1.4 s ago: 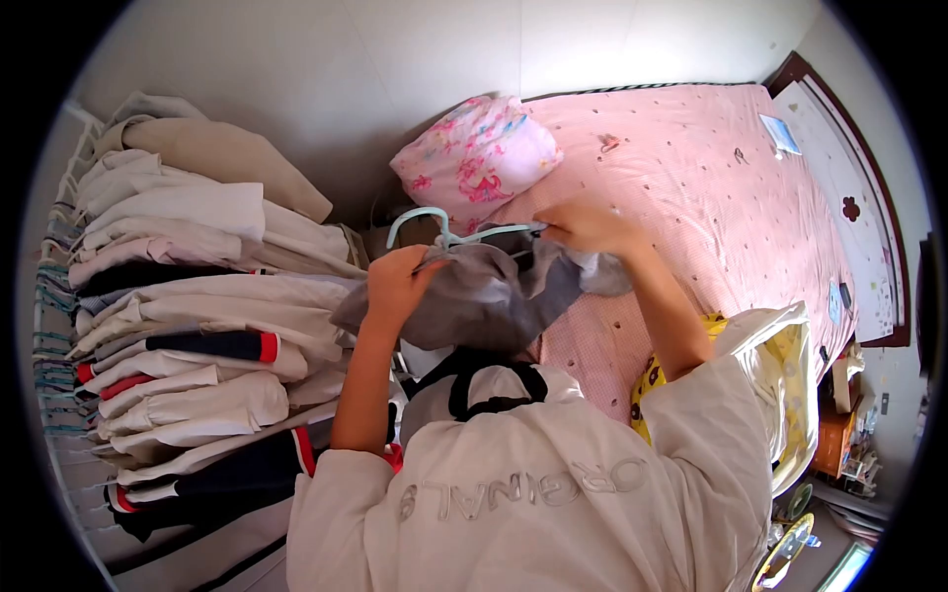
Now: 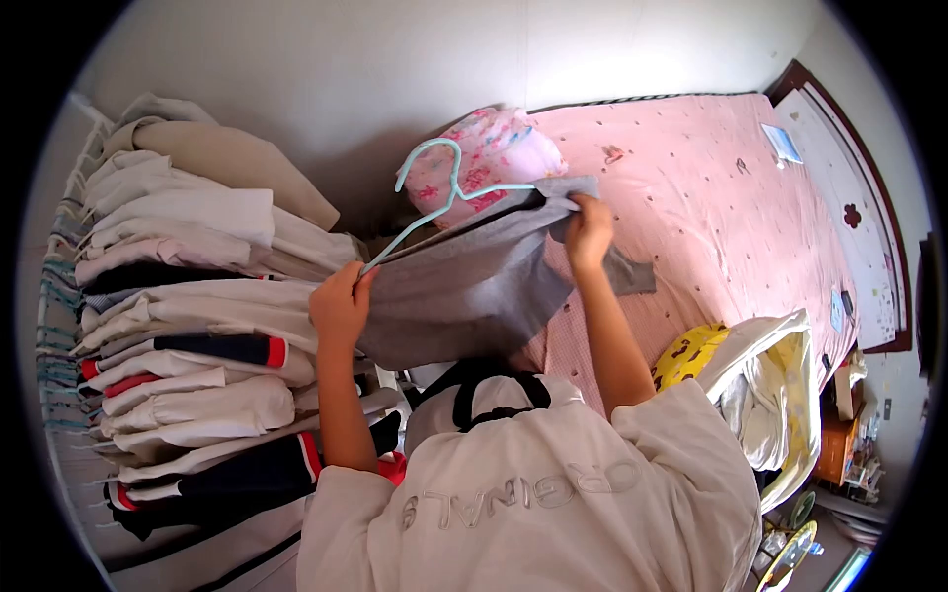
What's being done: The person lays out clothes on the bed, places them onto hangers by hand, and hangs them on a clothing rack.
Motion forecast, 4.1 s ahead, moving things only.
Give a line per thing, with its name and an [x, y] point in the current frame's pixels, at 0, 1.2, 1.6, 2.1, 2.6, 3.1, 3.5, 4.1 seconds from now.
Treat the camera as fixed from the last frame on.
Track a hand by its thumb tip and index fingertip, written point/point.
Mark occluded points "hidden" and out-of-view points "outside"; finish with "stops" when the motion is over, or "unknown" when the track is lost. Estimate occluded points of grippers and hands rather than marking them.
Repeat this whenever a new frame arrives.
gray long-sleeved top: [467, 289] [445, 311] [448, 292] [442, 292] [442, 293] [448, 302] [453, 355] [429, 520]
light blue plastic hanger: [456, 197] [402, 226] [403, 220] [375, 244] [414, 237] [420, 241] [482, 273] [396, 504]
left hand: [373, 270]/[363, 276] [361, 281]/[346, 280] [357, 278]/[342, 276] [336, 294]/[323, 293] [365, 283]/[353, 281] [362, 304]/[347, 299] [343, 374]/[331, 373] [354, 537]/[341, 539]
right hand: [585, 213]/[576, 198] [570, 207]/[567, 193] [568, 232]/[604, 202] [619, 185]/[614, 171] [569, 241]/[567, 230] [572, 213]/[571, 202] [621, 243]/[621, 228] [550, 411]/[550, 401]

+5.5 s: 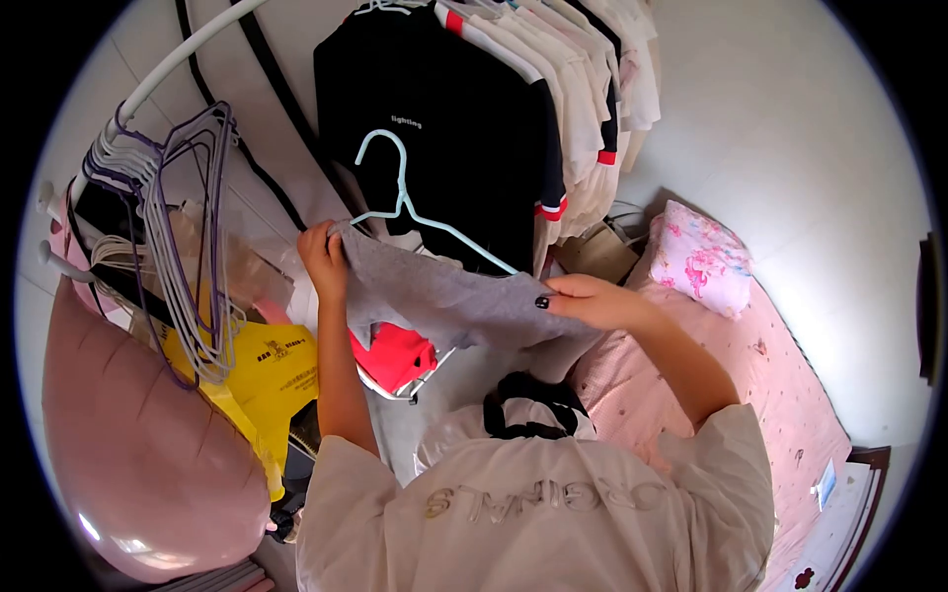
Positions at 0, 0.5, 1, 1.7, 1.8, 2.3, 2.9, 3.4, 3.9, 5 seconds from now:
gray long-sleeved top: [444, 299] [474, 256] [437, 143] [418, 147] [415, 146] [438, 151] [447, 148] [438, 137] [429, 146] [501, 219]
light blue plastic hanger: [403, 198] [413, 114] outside outside [353, 6] stops
left hand: [336, 235]/[332, 224] [439, 245]/[413, 221] [452, 259]/[429, 230] [450, 289]/[431, 267] [444, 276]/[417, 252] [407, 155]/[376, 143] [517, 259]/[461, 221] [513, 231]/[469, 199] [520, 231]/[469, 201] [595, 343]/[591, 312]
right hand: [546, 308]/[551, 313] [544, 254]/[533, 255] [475, 58]/[480, 65] [447, 68]/[463, 51] [457, 95]/[470, 62] [509, 303]/[514, 272] [541, 316]/[552, 285] [524, 259]/[533, 243] [539, 313]/[542, 307] [597, 349]/[597, 347]

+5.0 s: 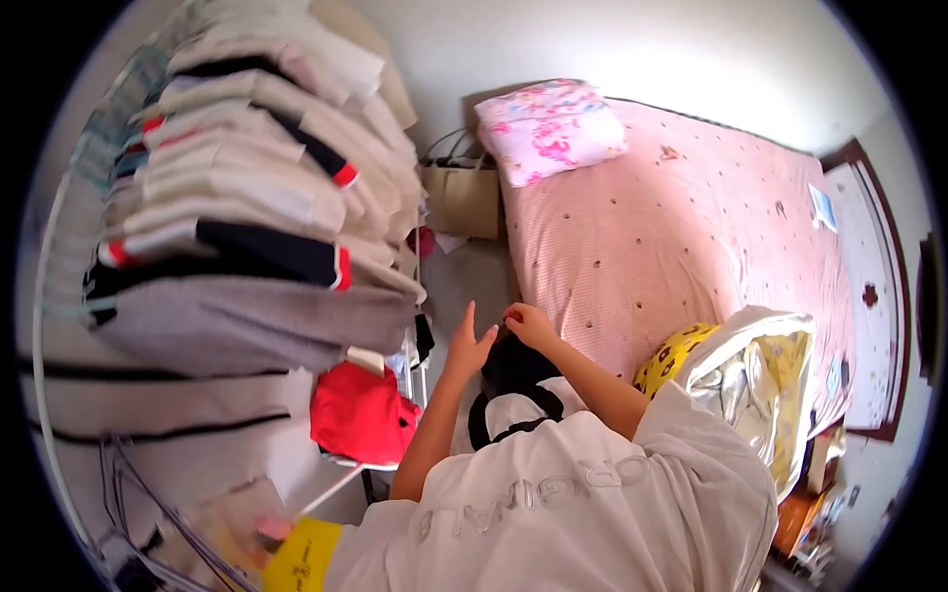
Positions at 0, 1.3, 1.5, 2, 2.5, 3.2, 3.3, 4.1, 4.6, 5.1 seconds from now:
white mock-neck long-sleeved top: hidden [754, 417] [754, 417] [754, 417] [759, 414] [749, 406] [744, 403] [718, 409] [709, 396] [691, 374]
left hand: [496, 329]/[471, 301] [511, 349]/[519, 331] [533, 376]/[546, 358] [687, 431]/[714, 417] [660, 435]/[690, 425] [668, 440]/[718, 373] [662, 452]/[713, 383] [638, 429]/[658, 429] [620, 389]/[644, 375] [652, 329]/[668, 308]
right hand: [509, 320]/[508, 317] [546, 347]/[553, 341] [578, 365]/[587, 358] [691, 447]/[712, 440] [748, 443]/[752, 439] [705, 461]/[725, 446] [687, 462]/[708, 445] [747, 412]/[796, 412] [745, 431]/[764, 431] [690, 445]/[735, 436]

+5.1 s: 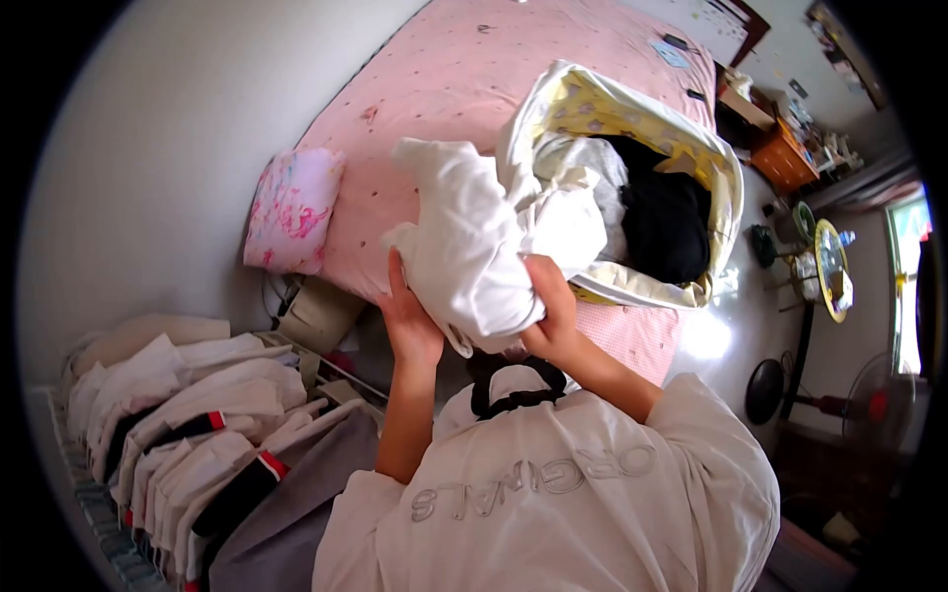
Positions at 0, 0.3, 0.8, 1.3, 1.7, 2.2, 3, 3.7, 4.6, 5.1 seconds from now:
white mock-neck long-sleeved top: [489, 244] [428, 272] [410, 285] [405, 266] [371, 259] [331, 260] [352, 266] [313, 265] [327, 245] [311, 288]
left hand: [371, 298]/[398, 249] [339, 354]/[365, 299] [316, 333]/[323, 306] [319, 298]/[312, 274] [260, 271]/[291, 252] [249, 263]/[255, 247] [276, 268]/[285, 249] [234, 275]/[238, 263] [292, 265]/[275, 257] [218, 289]/[216, 288]
right hand: [515, 304]/[521, 259] [436, 357]/[397, 312] [413, 348]/[370, 304] [372, 307]/[343, 257] [327, 300]/[290, 289] [326, 322]/[294, 300] [362, 212]/[356, 192] [334, 210]/[330, 198] [300, 189]/[299, 175] [360, 257]/[353, 246]

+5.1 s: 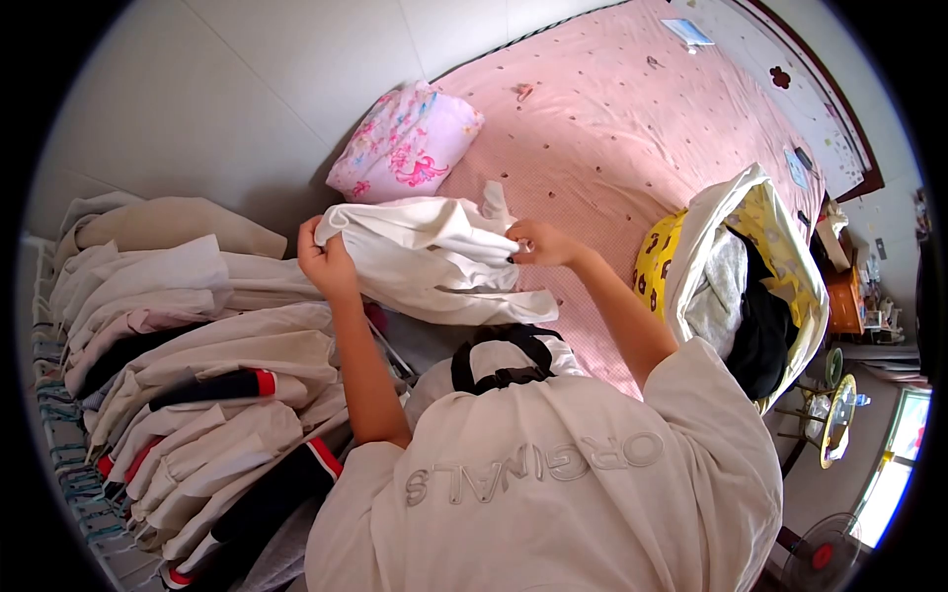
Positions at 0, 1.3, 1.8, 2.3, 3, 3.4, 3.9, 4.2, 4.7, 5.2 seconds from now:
white mock-neck long-sleeved top: [430, 259] [522, 219] [500, 172] [481, 178] [490, 189] [492, 199] [490, 207] [491, 198] [497, 192] [496, 201]
left hand: [332, 221]/[328, 218] [437, 254]/[439, 256] [413, 167]/[407, 173] [485, 280]/[474, 261] [522, 260]/[529, 262] [497, 270]/[500, 268] [510, 283]/[482, 283] [522, 311]/[506, 277] [518, 290]/[512, 280] [503, 288]/[502, 272]
right hand: [515, 258]/[508, 241] [660, 167]/[663, 167] [551, 55]/[561, 54] [551, 255]/[569, 256] [536, 270]/[536, 269] [560, 267]/[568, 259] [578, 221]/[578, 225] [636, 147]/[633, 147] [555, 255]/[582, 239] [588, 219]/[591, 215]

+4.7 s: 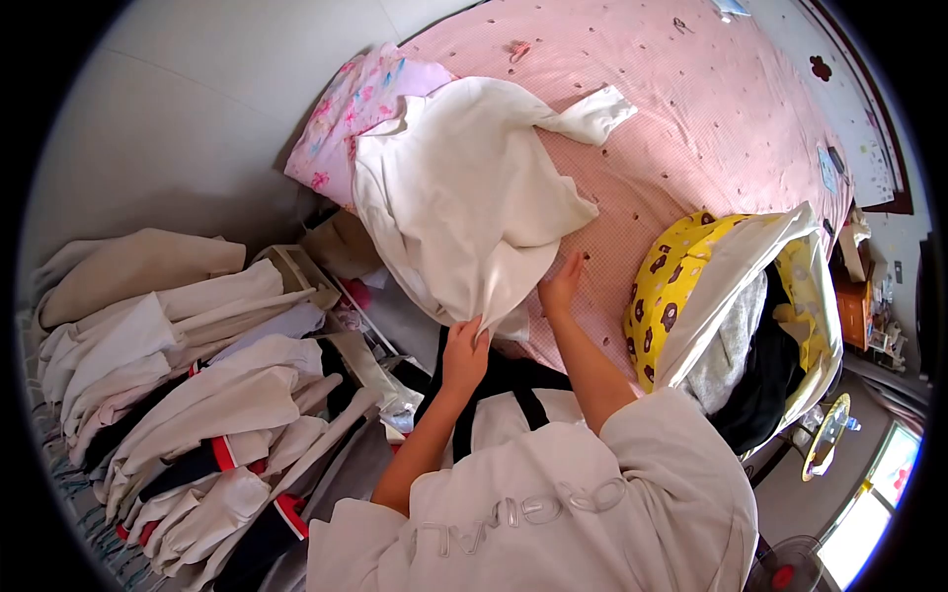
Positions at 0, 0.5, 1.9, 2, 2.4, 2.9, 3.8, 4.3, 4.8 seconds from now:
white mock-neck long-sleeved top: [467, 200] [468, 207] [474, 218] [477, 219] [482, 213] [495, 216] [485, 217] [473, 227] [489, 217]
left hand: [484, 335]/[478, 318] [462, 341]/[462, 320] [491, 369]/[500, 358] [497, 369]/[506, 359] [552, 360]/[566, 347] [458, 333]/[452, 331] [439, 338]/[435, 337] [396, 353]/[399, 348] [439, 352]/[424, 345]
right hand: [540, 268]/[574, 251] [583, 230]/[588, 225] [615, 229]/[616, 232] [635, 231]/[639, 234] [663, 204]/[671, 207] [606, 265]/[619, 271] [535, 320]/[527, 292] [441, 385]/[432, 375] [544, 302]/[570, 297]

